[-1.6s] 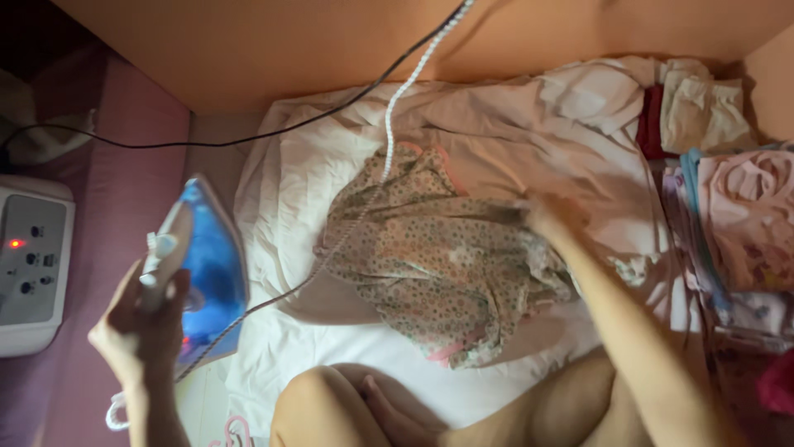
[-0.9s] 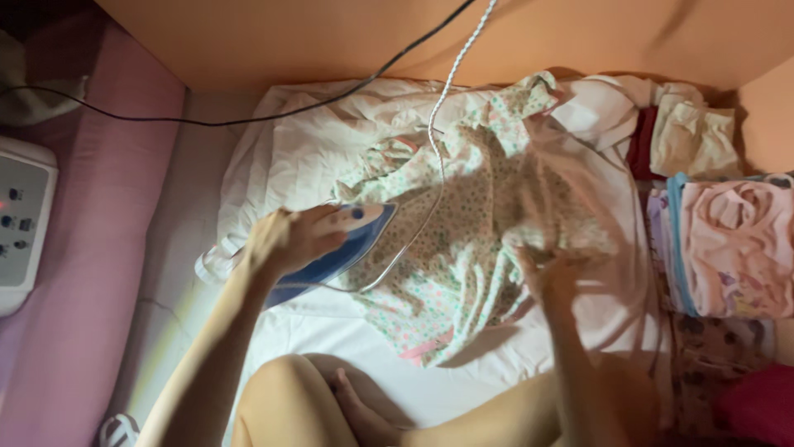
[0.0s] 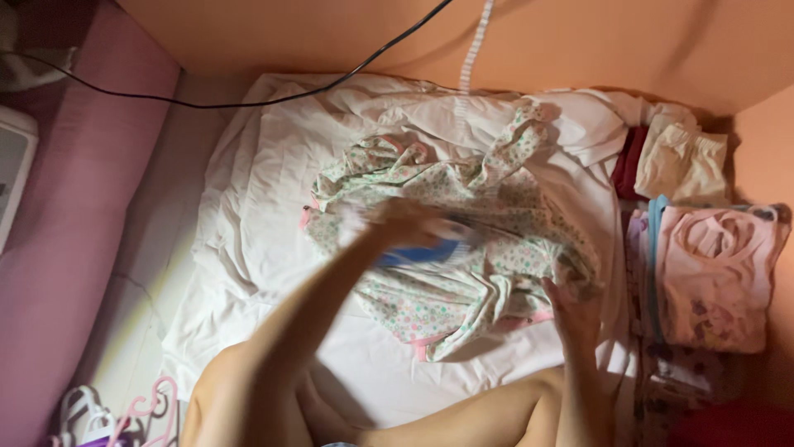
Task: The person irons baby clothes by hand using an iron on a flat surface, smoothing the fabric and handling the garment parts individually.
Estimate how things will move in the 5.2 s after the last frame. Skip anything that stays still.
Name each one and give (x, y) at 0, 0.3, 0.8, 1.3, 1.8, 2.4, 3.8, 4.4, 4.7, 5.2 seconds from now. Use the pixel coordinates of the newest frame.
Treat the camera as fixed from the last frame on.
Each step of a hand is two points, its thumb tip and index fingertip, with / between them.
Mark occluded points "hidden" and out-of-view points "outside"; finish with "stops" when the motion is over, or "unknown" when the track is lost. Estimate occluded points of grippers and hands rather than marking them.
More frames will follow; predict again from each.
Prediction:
blue and white clothes iron: (416, 242) (395, 249) (403, 234) (494, 261) (222, 221) (104, 252) (126, 269) stops
dotted baby onesie with pink trim: (459, 242) (444, 242) (463, 239) (461, 235) (455, 239) (458, 234) (489, 209) (470, 253) (480, 247) (484, 254)
left hand: (444, 247)/(446, 221) (424, 259)/(436, 229) (435, 254)/(446, 230) (495, 258)/(512, 241) (237, 201)/(222, 193) (112, 269)/(108, 270) (284, 230)/(296, 220) (323, 256)/(330, 244) (348, 301)/(334, 262) (335, 302)/(351, 288)
right hand: (566, 278)/(572, 274) (560, 282)/(561, 276) (611, 292)/(618, 295) (604, 299)/(609, 299) (570, 270)/(587, 262) (426, 241)/(438, 210) (674, 195)/(677, 214) (371, 309)/(377, 284) (391, 290)/(395, 281) (408, 300)/(418, 301)

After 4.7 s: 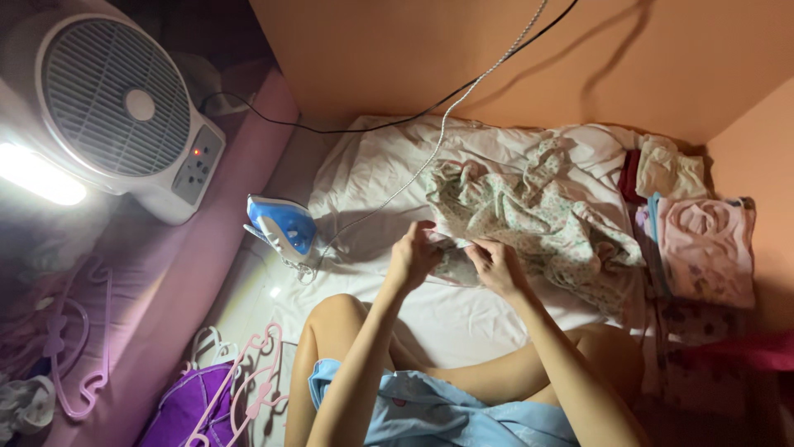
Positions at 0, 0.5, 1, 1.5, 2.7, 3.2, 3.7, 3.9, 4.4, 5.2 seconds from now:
dotted baby onesie with pink trim: (533, 223) (535, 234) (532, 237) (535, 234) (515, 235) (521, 219) (520, 236) (519, 246) (518, 236) (532, 241)
left hand: (438, 254)/(432, 225) (428, 256)/(440, 247) (442, 262)/(444, 238) (441, 266)/(449, 249) (336, 248)/(329, 250) (317, 187)/(317, 180) (342, 254)/(347, 246) (341, 251)/(347, 246) (356, 247)/(354, 241) (326, 251)/(316, 245)
right hand: (470, 247)/(471, 245) (477, 266)/(483, 269) (481, 253)/(478, 251) (489, 261)/(479, 254) (563, 273)/(579, 250) (702, 214)/(704, 220) (622, 303)/(621, 295) (626, 311)/(623, 308) (459, 242)/(451, 232) (371, 253)/(371, 242)

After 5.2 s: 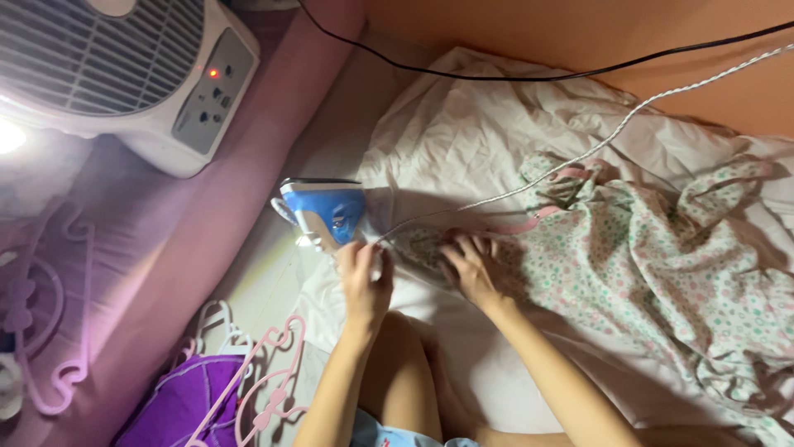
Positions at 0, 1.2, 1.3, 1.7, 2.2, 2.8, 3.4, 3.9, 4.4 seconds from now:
blue and white clothes iron: (326, 215) (437, 240) (448, 237) (487, 277) (554, 275) (503, 261) (690, 341) (590, 298) (565, 294)
dotted baby onesie with pink trim: (633, 261) (633, 261) (633, 261) (633, 261) (638, 268) (632, 274) (611, 259) (630, 275) (633, 272)
left hand: (386, 257)/(374, 249) (469, 265)/(457, 200) (453, 278)/(474, 201) (503, 287)/(525, 264) (571, 283)/(572, 261) (512, 265)/(510, 238) (662, 351)/(687, 339) (573, 315)/(595, 297) (533, 311)/(550, 288)
right hand: (442, 263)/(444, 247) (552, 242)/(552, 226) (550, 230)/(548, 216) (675, 308)/(702, 292) (778, 345)/(789, 349) (734, 402)/(773, 388) (763, 367)/(777, 374) outside outside

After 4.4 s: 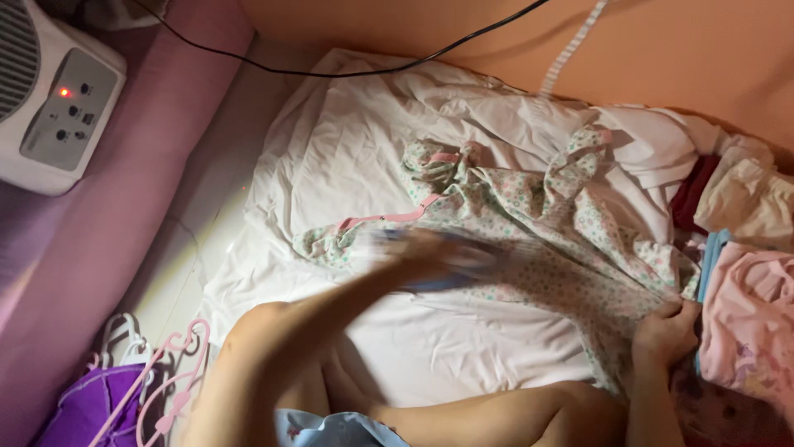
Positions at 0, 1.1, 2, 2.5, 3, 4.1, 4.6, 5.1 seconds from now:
blue and white clothes iron: (428, 258) (337, 236) (236, 198) (197, 191) (224, 175) (231, 178) (214, 212) (213, 212)
dotted baby onesie with pink trim: (533, 242) (532, 242) (483, 229) (518, 218) (519, 218) (529, 229) (523, 221) (510, 221)
left hand: (412, 279)/(427, 257) (356, 242)/(368, 216) (248, 207)/(234, 173) (207, 197)/(176, 168) (229, 172)/(198, 151) (233, 191)/(199, 185) (242, 239)/(168, 229) (388, 229)/(386, 232)
right hand: (676, 300)/(681, 299) (679, 301)/(678, 304) (337, 258)/(338, 233) (415, 52)/(421, 36) (532, 324)/(554, 318) (557, 286)/(563, 292) (574, 262)/(563, 252) (591, 248)/(575, 234)

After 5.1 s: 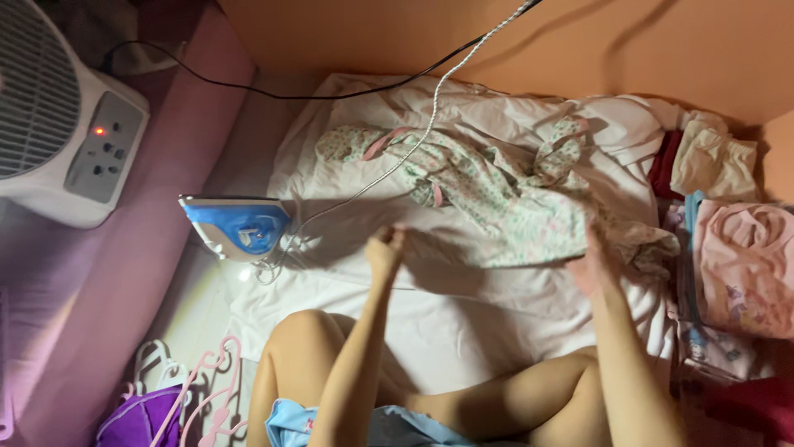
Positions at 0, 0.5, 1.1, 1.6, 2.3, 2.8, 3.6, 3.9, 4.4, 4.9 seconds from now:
blue and white clothes iron: (239, 226) (239, 226) (239, 226) (239, 226) (239, 226) (239, 226) (236, 193) (365, 218) (474, 255) (374, 243)
dotted baby onesie with pink trim: (515, 205) (515, 207) (510, 206) (507, 205) (504, 209) (495, 204) (495, 204) (505, 204) (523, 206) (515, 213)
left hand: (399, 229)/(397, 232) (372, 230)/(367, 233) (369, 228)/(364, 233) (368, 225)/(362, 228) (375, 226)/(364, 217) (368, 225)/(350, 225) (256, 217)/(210, 205) (379, 213)/(371, 201) (499, 269)/(519, 253) (390, 244)/(389, 217)
right hand: (593, 220)/(576, 210) (548, 260)/(546, 263) (518, 265)/(521, 258) (515, 269)/(517, 264) (482, 260)/(480, 251) (463, 269)/(469, 230) (348, 244)/(338, 211) (564, 261)/(580, 254) (568, 262)/(582, 267) (574, 274)/(582, 279)

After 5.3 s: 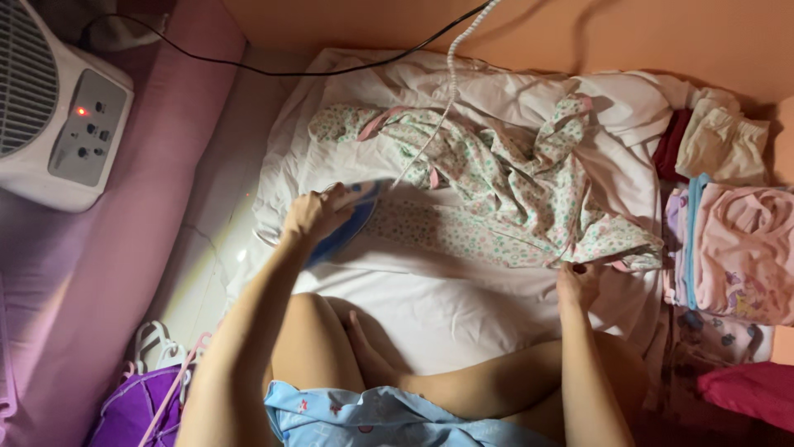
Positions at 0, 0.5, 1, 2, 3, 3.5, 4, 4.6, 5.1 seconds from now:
blue and white clothes iron: (337, 221) (333, 218) (501, 229) (442, 227) (145, 195) (162, 234) stops
dotted baby onesie with pink trim: (515, 199) (504, 193) (504, 178) (499, 183) (499, 183) (508, 178) (546, 172) (674, 129) (581, 224)
left hand: (350, 212)/(344, 192) (347, 201)/(337, 179) (516, 241)/(526, 224) (466, 239)/(468, 217) (213, 221)/(167, 221) (229, 247)/(168, 252) (513, 221)/(494, 163) (527, 143)/(535, 85) (388, 271)/(398, 200)
right hand: (565, 260)/(573, 262) (561, 260)/(573, 256) (561, 257)/(564, 265) (570, 211)/(578, 194) (411, 239)/(415, 205) (503, 238)/(501, 228) (585, 161)/(597, 140) unknown

